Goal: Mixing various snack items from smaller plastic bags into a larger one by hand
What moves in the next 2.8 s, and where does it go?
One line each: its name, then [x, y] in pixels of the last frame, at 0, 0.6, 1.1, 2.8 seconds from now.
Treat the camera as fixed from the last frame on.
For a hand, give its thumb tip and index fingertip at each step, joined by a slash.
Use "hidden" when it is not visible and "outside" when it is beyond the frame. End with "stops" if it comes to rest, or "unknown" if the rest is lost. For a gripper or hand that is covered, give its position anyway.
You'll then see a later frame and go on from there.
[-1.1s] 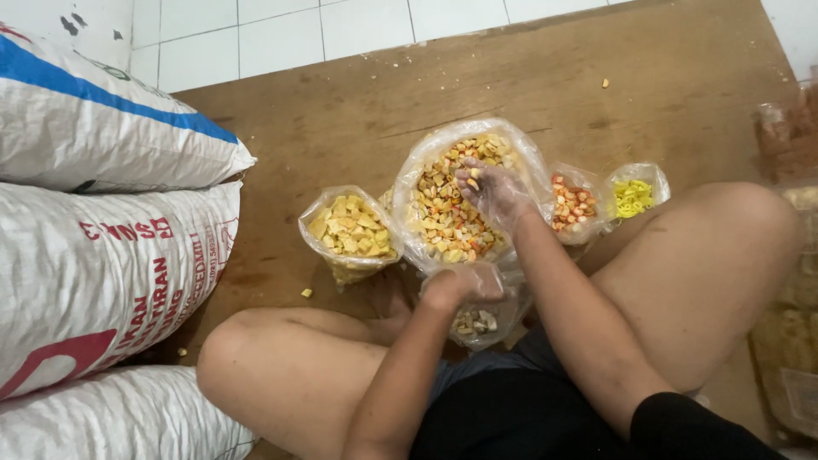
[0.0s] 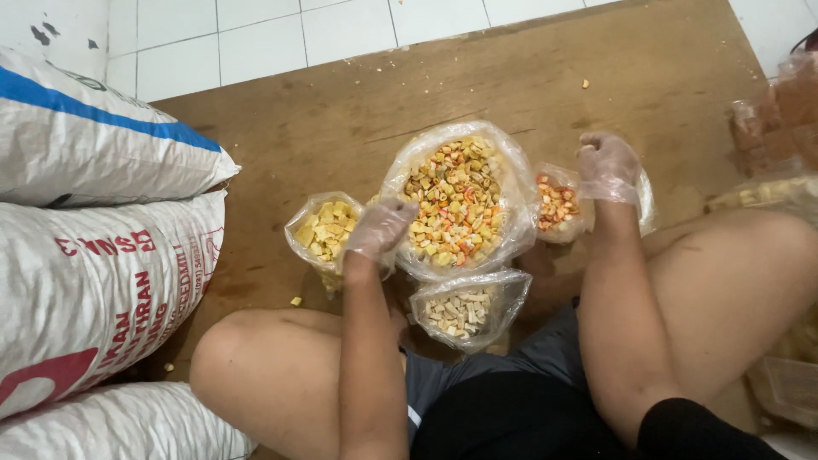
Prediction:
left hand: [420, 222]/[412, 223] [451, 237]/[442, 225] [453, 230]/[437, 210] [427, 196]/[423, 184]
right hand: [588, 147]/[580, 138] [416, 217]/[400, 201] [474, 167]/[470, 161] [449, 186]/[452, 167]

